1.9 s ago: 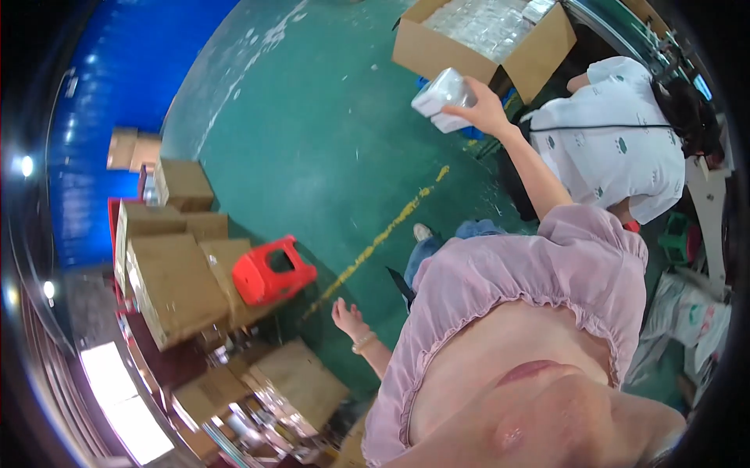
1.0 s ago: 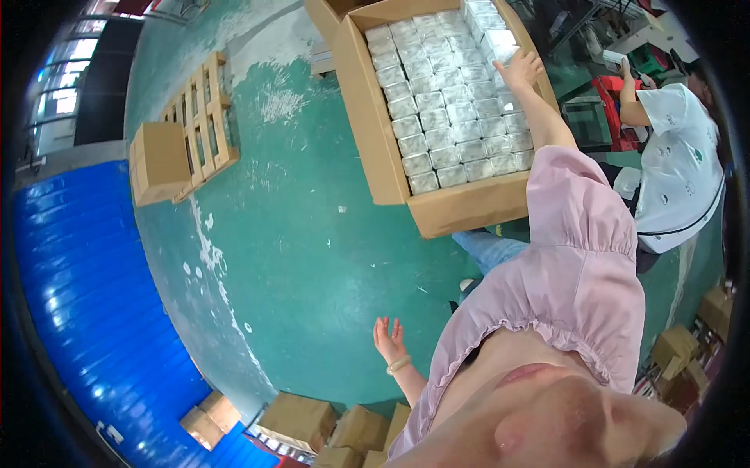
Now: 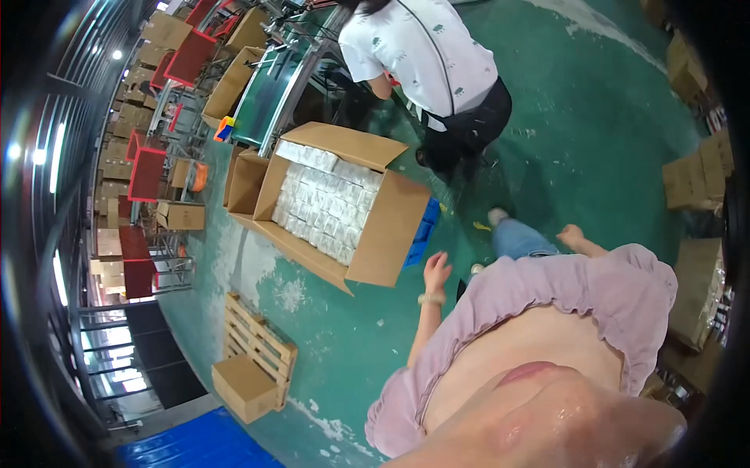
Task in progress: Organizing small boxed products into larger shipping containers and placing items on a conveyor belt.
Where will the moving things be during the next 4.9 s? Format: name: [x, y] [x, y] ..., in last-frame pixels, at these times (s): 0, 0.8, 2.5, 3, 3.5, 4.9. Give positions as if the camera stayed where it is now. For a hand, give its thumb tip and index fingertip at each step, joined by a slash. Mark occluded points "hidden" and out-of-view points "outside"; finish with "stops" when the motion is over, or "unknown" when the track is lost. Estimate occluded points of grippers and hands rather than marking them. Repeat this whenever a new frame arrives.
white plastic box with red label: hidden hidden [418, 90] [425, 66] outside outside
left hand: [443, 255]/[441, 253] [564, 71]/[559, 69] [424, 85]/[414, 98] [433, 58]/[429, 77] outside outside
right hand: [557, 239]/[562, 235] [583, 93]/[583, 92] [560, 18]/[561, 19] [494, 1]/[495, 4] outside outside

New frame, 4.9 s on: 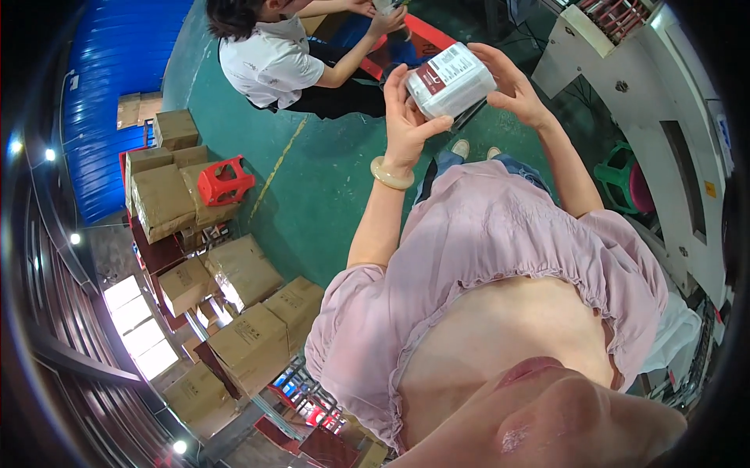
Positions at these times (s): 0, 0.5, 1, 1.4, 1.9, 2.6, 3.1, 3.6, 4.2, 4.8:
white plastic box with red label: [450, 82] [446, 76] [457, 77] [467, 83] [474, 60] [433, 103] [395, 108] [386, 100] [379, 86] hidden
left hand: [453, 123]/[406, 67] [460, 114]/[398, 57] [452, 115]/[438, 75] [437, 112]/[461, 111] [475, 114]/[432, 70] [430, 116]/[417, 104] [383, 111]/[385, 104] [368, 105]/[400, 87] [370, 92]/[388, 77] [369, 82]/[396, 70]
right hand: [491, 100]/[473, 46] [483, 90]/[474, 61] [496, 72]/[477, 58] [497, 74]/[483, 58] [513, 67]/[499, 51] [458, 112]/[464, 87] [429, 66]/[430, 58] [440, 78]/[440, 72] [454, 87]/[454, 77] [488, 146]/[489, 140]

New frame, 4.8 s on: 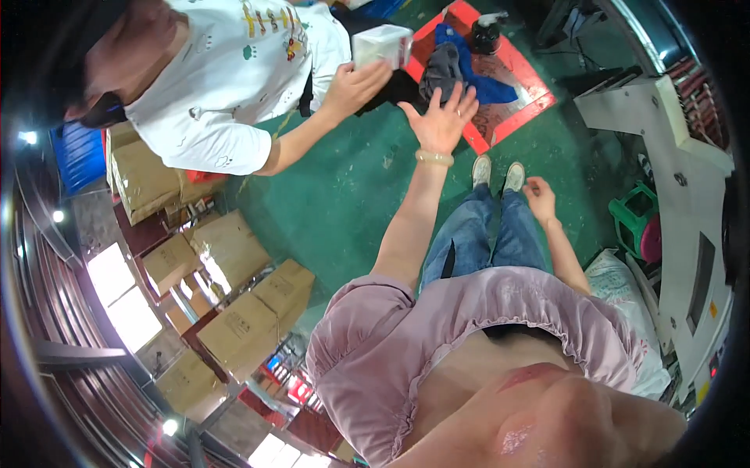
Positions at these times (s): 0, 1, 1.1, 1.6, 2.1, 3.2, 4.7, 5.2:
left hand: [411, 98]/[447, 84] [580, 247]/[592, 238] [589, 279]/[601, 276] [520, 335]/[526, 326] [527, 435]/[531, 431] [570, 440]/[572, 437] [612, 430]/[610, 427] [612, 431]/[610, 428]
right hand: [525, 188]/[528, 180] [526, 317]/[527, 318] [507, 338]/[507, 338] [491, 400]/[491, 398] [456, 381]/[456, 380] [522, 428]/[522, 427] [612, 417]/[617, 415] [613, 419]/[618, 415]

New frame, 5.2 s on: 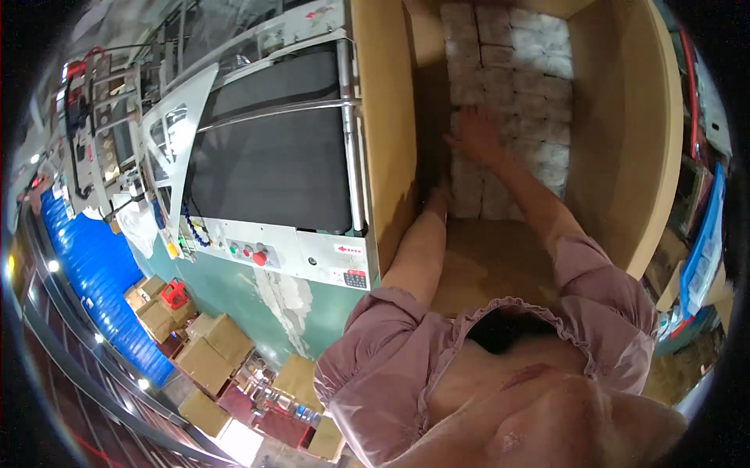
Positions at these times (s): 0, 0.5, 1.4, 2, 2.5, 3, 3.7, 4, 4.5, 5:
white plastic box with red label: hidden [512, 136] [152, 357] [306, 254] [319, 52] [176, 120] hidden hidden hidden hidden
white plastic box with red label: hidden [498, 156] [239, 315] [243, 311] [251, 343] [264, 350] [218, 352] [182, 294] [322, 252] [324, 245]
white plastic box with red label: hidden [499, 189] hidden hidden [248, 322] [260, 328] [263, 330] [258, 327] [257, 331] [259, 322]
white plastic box with red label: hidden [502, 217] hidden hidden [250, 314] [262, 319] [268, 337] [259, 316] [255, 319] [259, 308]
white plastic box with red label: hidden [503, 243] hidden hidden [252, 308] [264, 313] [263, 312] [262, 312] [255, 313] [258, 302]
left hand: [459, 145]/[473, 153] [455, 178]/[478, 157] [276, 343]/[229, 304] [279, 331]/[249, 307] [274, 349]/[252, 325] [293, 354]/[267, 332] [277, 342]/[240, 318] [287, 347]/[251, 324] [285, 349]/[255, 329] [288, 339]/[258, 321]
right hand: [451, 133]/[461, 107] [529, 201]/[573, 131] [154, 364]/[110, 311] [335, 229]/[305, 205] [330, 38]/[386, 21] [245, 133]/[244, 115] [232, 389]/[181, 400] [200, 314]/[165, 267] [343, 260]/[319, 244] [347, 258]/[322, 241]

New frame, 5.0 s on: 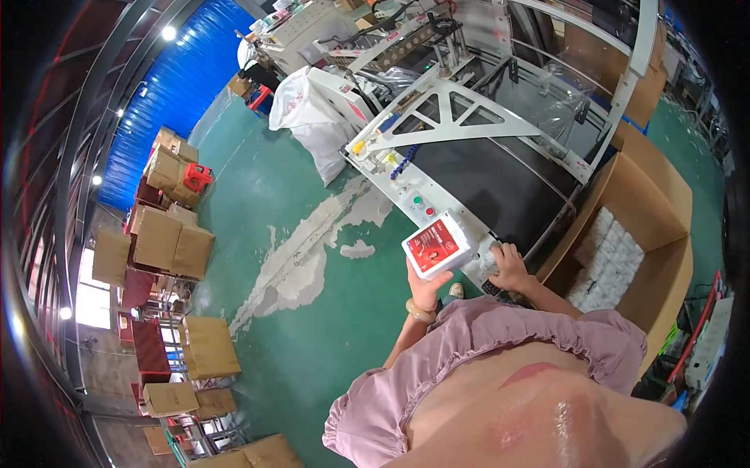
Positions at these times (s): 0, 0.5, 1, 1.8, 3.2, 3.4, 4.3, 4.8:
white plastic box with red label: [490, 256] [488, 264] [496, 253] [549, 167] hidden hidden hidden hidden
white plastic box with red label: [436, 247] [451, 245] [446, 249] [438, 253] [549, 186] [571, 177] [544, 160] [544, 160]
white plastic box with red label: [457, 239] [473, 239] [468, 243] [458, 250] [462, 249] [468, 252] [456, 238] [458, 225]
white plastic box with red label: [466, 235] [480, 237] [475, 241] [458, 256] [485, 249] [490, 253] [472, 260] [481, 220]
left hand: [450, 275]/[423, 248] [459, 274]/[440, 246] [454, 281]/[428, 253] [446, 283]/[420, 256] [467, 278]/[441, 241] [467, 281]/[443, 245] [446, 256]/[448, 241] [470, 251]/[445, 223]
right hand: [490, 276]/[494, 252] [492, 277]/[494, 252] [497, 262]/[505, 237] [539, 184]/[553, 172] [555, 195]/[562, 186] [575, 178]/[593, 184] [506, 229]/[507, 194] [485, 236]/[483, 202]

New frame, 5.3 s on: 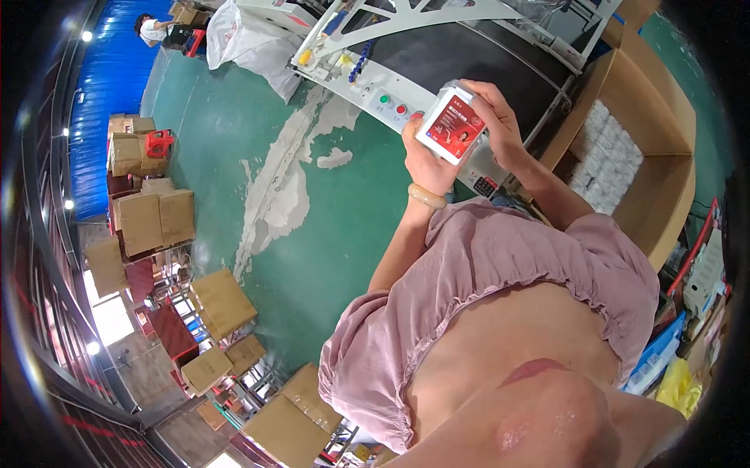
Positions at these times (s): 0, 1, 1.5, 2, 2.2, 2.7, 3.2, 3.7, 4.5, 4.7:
white plastic box with red label: [452, 126] [555, 68] [525, 42] hidden hidden hidden hidden hidden hidden hidden
white plastic box with red label: [457, 96] [424, 177] [460, 154] [491, 126] [539, 93] [564, 71] [547, 46] [547, 46] hidden hidden
stack of white plastic boxes with red labels: hidden hidden hidden hidden hidden hidden hidden [575, 136] [637, 123] [657, 132]
left hand: [472, 148]/[427, 119] [401, 167]/[404, 150] [422, 139]/[434, 130] [426, 140]/[441, 141] [413, 151]/[426, 152] [419, 165]/[429, 166] [589, 200]/[590, 197] [556, 145]/[556, 156] [599, 138]/[597, 127] [604, 143]/[608, 107]
right hand: [474, 107]/[462, 85] [562, 60]/[575, 76] [491, 156]/[482, 121] [504, 143]/[513, 113] [544, 97]/[566, 96] [574, 69]/[585, 89] [587, 73]/[592, 70] [591, 121]/[599, 115] [653, 140]/[672, 120] [670, 166]/[696, 144]

